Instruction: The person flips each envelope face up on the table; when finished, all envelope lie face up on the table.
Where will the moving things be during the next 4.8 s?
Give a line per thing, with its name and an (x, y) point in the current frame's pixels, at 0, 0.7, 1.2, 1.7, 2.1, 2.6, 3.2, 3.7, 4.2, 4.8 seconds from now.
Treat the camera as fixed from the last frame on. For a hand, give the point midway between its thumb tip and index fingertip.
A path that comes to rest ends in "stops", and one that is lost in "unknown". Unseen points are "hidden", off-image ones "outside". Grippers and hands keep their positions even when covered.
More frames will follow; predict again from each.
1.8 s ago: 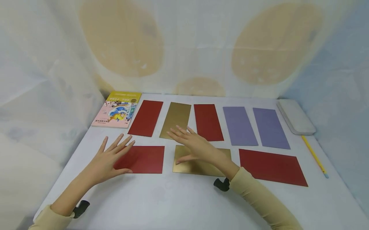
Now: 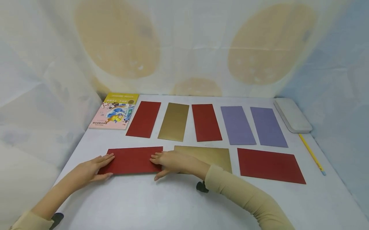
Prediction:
left hand: (113, 167) (110, 159) (108, 154) (112, 150) (115, 148) (119, 148) (124, 155) (122, 158) (123, 155) (142, 157)
right hand: (153, 169) (154, 160) (155, 154) (154, 149) (154, 147) (157, 148) (158, 151) (158, 163) (157, 160) (172, 158)

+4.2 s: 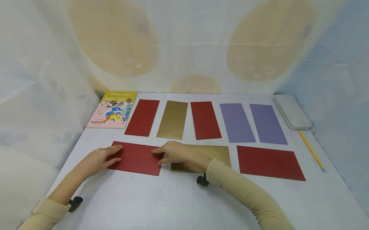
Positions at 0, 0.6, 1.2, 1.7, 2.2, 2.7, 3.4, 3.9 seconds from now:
left hand: (122, 154) (141, 156) (167, 162) (186, 169) (186, 167) (182, 163) (183, 162) (183, 153)
right hand: (156, 159) (171, 157) (203, 163) (225, 165) (228, 166) (227, 168) (232, 164) (233, 150)

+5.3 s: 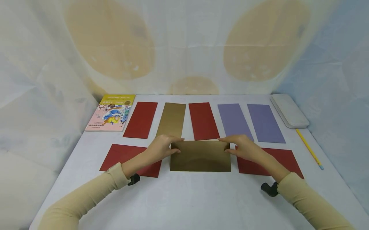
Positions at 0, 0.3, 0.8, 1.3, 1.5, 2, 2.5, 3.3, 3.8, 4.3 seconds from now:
left hand: (183, 146) (183, 150) (183, 151) (179, 163) (179, 164) (181, 163) (201, 163) (253, 173) (246, 164) (243, 169)
right hand: (223, 146) (222, 151) (223, 153) (227, 164) (226, 163) (227, 162) (239, 160) (277, 170) (292, 172) (293, 174)

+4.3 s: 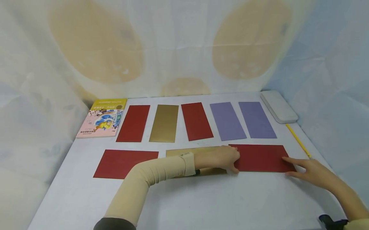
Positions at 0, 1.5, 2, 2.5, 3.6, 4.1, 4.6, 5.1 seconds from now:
red envelope: (261, 158) (269, 153) (264, 156) (262, 161) (259, 162) stops
left hand: (237, 166) (251, 151) (243, 148) (239, 152) (235, 146) (237, 144) (256, 139) (261, 135)
right hand: (285, 168) (297, 144) (286, 142) (279, 147) (275, 149) (275, 138) (272, 129) (268, 125)

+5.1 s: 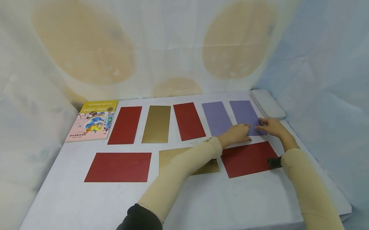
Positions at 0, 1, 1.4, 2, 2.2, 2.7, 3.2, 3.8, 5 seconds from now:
purple envelope: (248, 118) (250, 117) (250, 113) (240, 111) (238, 112) (237, 113) (244, 116) (245, 118) (246, 119)
left hand: (252, 133) (249, 133) (251, 130) (248, 117) (244, 117) (242, 121) (246, 126) (245, 132) (249, 133)
right hand: (258, 123) (262, 116) (263, 110) (249, 110) (248, 115) (247, 126) (253, 128) unknown

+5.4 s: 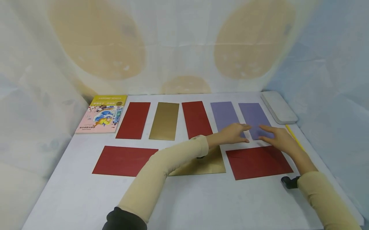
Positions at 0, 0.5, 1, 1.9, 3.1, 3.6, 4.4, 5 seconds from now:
purple envelope: (227, 119) (227, 119) (227, 119) (229, 120) (226, 113) (218, 116) (228, 123) (229, 123)
left hand: (251, 135) (235, 132) (227, 130) (228, 133) (229, 127) (220, 121) (222, 131) (222, 134)
right hand: (260, 132) (248, 129) (239, 125) (240, 122) (231, 112) (227, 122) (234, 130) (237, 130)

